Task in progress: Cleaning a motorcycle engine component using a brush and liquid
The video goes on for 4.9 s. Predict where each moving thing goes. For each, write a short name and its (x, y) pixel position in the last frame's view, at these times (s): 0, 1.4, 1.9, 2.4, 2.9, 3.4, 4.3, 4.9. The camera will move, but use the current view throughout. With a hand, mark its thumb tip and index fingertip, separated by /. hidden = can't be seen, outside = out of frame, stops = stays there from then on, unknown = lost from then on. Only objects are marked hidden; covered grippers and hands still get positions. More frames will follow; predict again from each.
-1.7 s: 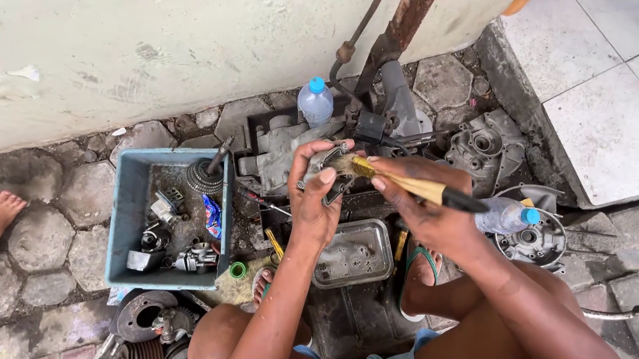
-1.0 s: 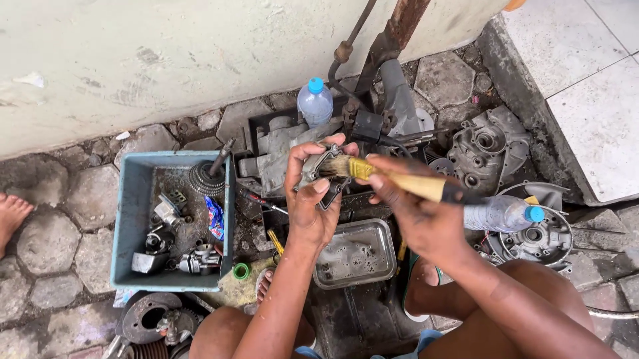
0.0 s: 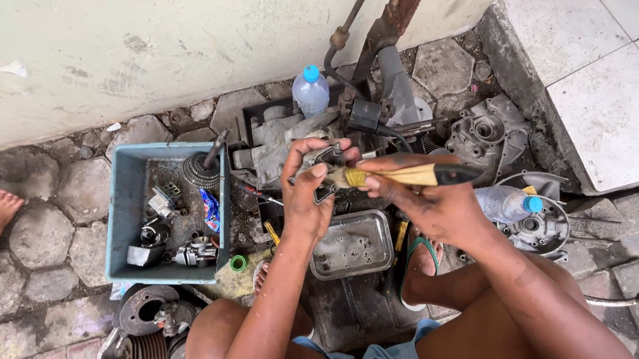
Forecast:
small gray metal carburetor bowl: (321, 171) (327, 178) (327, 180) (330, 182) (326, 181) (341, 187) (333, 188) (329, 185)
wooden paintbrush with black tip: (401, 177) (381, 218) (378, 233) (401, 187) (391, 210) (390, 224) (380, 204) (369, 207)
left hand: (329, 168)/(327, 146) (294, 153)/(326, 154) (306, 153)/(327, 159) (310, 154)/(328, 163) (299, 153)/(325, 157) (327, 154)/(347, 163) (318, 161)/(336, 166) (314, 162)/(334, 167)
right hand: (379, 178)/(368, 159) (354, 209)/(352, 200) (364, 240)/(334, 225) (361, 195)/(357, 179) (356, 206)/(349, 194) (366, 229)/(347, 213) (353, 211)/(339, 197) (344, 213)/(331, 200)

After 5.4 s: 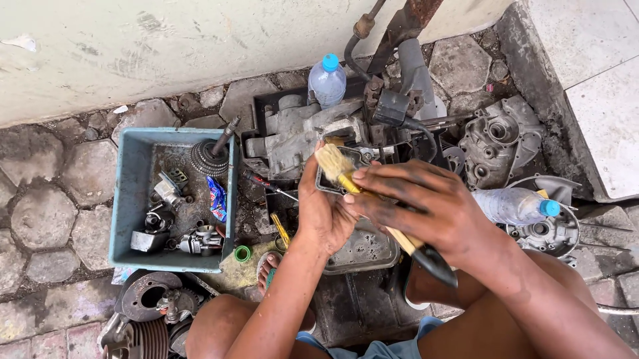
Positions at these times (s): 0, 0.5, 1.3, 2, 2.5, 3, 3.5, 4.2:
small gray metal carburetor bowl: (342, 171) (351, 172) (350, 178) (352, 181) (354, 180) (354, 182) (352, 179) (352, 176)
wooden paintbrush with black tip: (385, 216) (413, 212) (420, 228) (441, 205) (452, 205) (469, 194) (430, 243) (430, 243)
left hand: (316, 152)/(358, 163) (328, 155)/(343, 150) (331, 148)/(360, 156) (336, 149)/(363, 156) (340, 149)/(365, 157) (340, 150)/(368, 161) (335, 151)/(361, 158) (330, 147)/(374, 162)
right hand: (384, 223)/(352, 209) (377, 215)/(371, 201) (395, 228)/(383, 215) (404, 208)/(395, 194) (416, 207)/(406, 189) (427, 198)/(419, 177) (399, 240)/(390, 234) (393, 239)/(383, 222)

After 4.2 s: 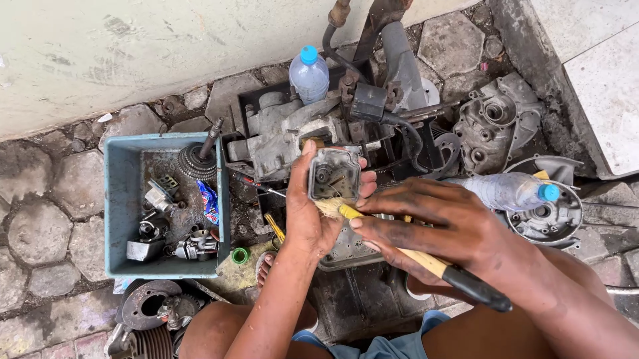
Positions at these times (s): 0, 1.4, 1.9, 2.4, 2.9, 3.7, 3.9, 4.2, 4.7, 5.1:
small gray metal carburetor bowl: (334, 177) (345, 186) (344, 192) (344, 194) (343, 196) (343, 217) (348, 212) (349, 188) (352, 181) (337, 161)
wooden paintbrush with black tip: (411, 251) (424, 211) (440, 191) (447, 267) (471, 267) (452, 280) (492, 258) (519, 267) (471, 264) (491, 247)
left hand: (308, 149)/(358, 160) (325, 155)/(352, 159) (329, 183)/(350, 168) (327, 191)/(353, 169) (318, 202)/(349, 173) (334, 265)/(364, 192) (330, 227)/(365, 181) (321, 159)/(364, 155) (333, 159)/(356, 153) (340, 161)/(326, 145)
right hand: (374, 247)/(360, 232) (390, 205)/(382, 190) (402, 199)/(388, 184) (402, 249)/(399, 233) (412, 234)/(411, 227) (394, 255)/(395, 241) (430, 241)/(423, 223) (460, 248)/(460, 233) (417, 253)/(408, 231) (429, 233)/(425, 213)

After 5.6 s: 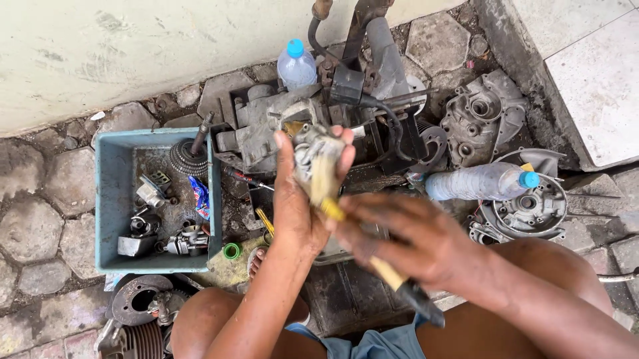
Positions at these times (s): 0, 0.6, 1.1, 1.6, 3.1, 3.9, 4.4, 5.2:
small gray metal carburetor bowl: (318, 153) (310, 147) (316, 154) (312, 144) (311, 145) (324, 133) (327, 135) (338, 130)
wooden paintbrush with black tip: (369, 249) (379, 233) (399, 223) (388, 218) (344, 251) (425, 216) (435, 215) (457, 178)
left hand: (279, 133)/(324, 127) (273, 131)/(301, 122) (276, 134)/(324, 125) (276, 132)/(318, 122) (272, 134)/(322, 125) (327, 155)/(340, 135) (330, 157)/(334, 167) (341, 153)/(344, 160)
right hand: (350, 242)/(348, 228) (351, 225)/(347, 214) (364, 216)/(356, 200) (352, 216)/(346, 201) (334, 247)/(323, 222) (378, 196)/(365, 185) (380, 193)/(369, 187) (391, 166)/(380, 159)

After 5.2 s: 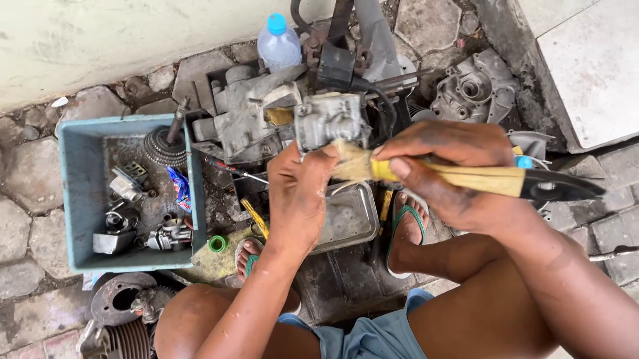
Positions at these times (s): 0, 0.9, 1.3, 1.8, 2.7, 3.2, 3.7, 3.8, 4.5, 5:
small gray metal carburetor bowl: (330, 122) (320, 114) (323, 114) (306, 120) (292, 124) (298, 114) (312, 108) (311, 111) (321, 117) (343, 125)
wooden paintbrush with black tip: (465, 177) (456, 173) (466, 165) (477, 149) (447, 159) (463, 156) (453, 185) (465, 173) (438, 193) (449, 190)
left hand: (334, 147)/(337, 155) (325, 138)/(335, 132) (325, 136)/(330, 127) (309, 138)/(315, 129) (283, 128)/(295, 126) (282, 120)/(293, 121) (306, 128)/(297, 97) (310, 130)/(299, 99) (313, 128)/(302, 109) (313, 124)/(317, 107)
right hand: (392, 164)/(378, 156) (397, 157)/(378, 147) (407, 145)/(383, 136) (405, 125)/(388, 119) (376, 148)/(361, 129) (383, 140)/(367, 124) (378, 163)/(359, 147) (388, 148)/(372, 130) (372, 177)/(355, 159) (384, 165)/(373, 152)

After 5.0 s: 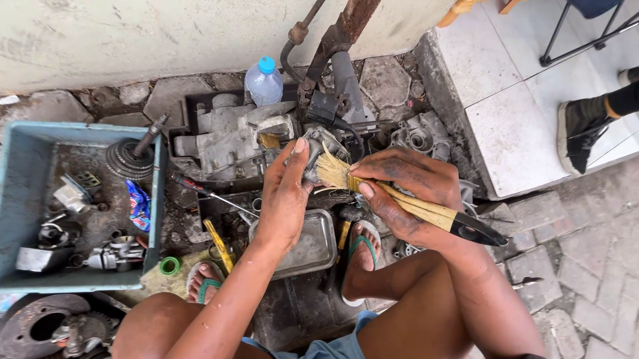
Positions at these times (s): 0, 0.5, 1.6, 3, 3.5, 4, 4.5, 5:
small gray metal carburetor bowl: (323, 155) (339, 170) (339, 176) (325, 173) (329, 179) (324, 199) (323, 211) (320, 231)
wooden paintbrush with black tip: (409, 203) (416, 201) (414, 195) (410, 207) (395, 232) (407, 248) (415, 264) (434, 299)
left hand: (301, 150)/(299, 138) (322, 147)/(333, 158) (319, 153)/(345, 142) (310, 172)/(309, 165) (308, 180)/(313, 163) (313, 195)/(324, 210) (312, 211)/(322, 210) (313, 252)/(295, 222)
right hand: (365, 183)/(356, 173) (373, 180)/(367, 169) (374, 183)/(365, 176) (365, 190)/(354, 179) (350, 218)/(337, 210) (361, 242)/(347, 232) (364, 260)/(353, 251) (386, 293)/(363, 282)

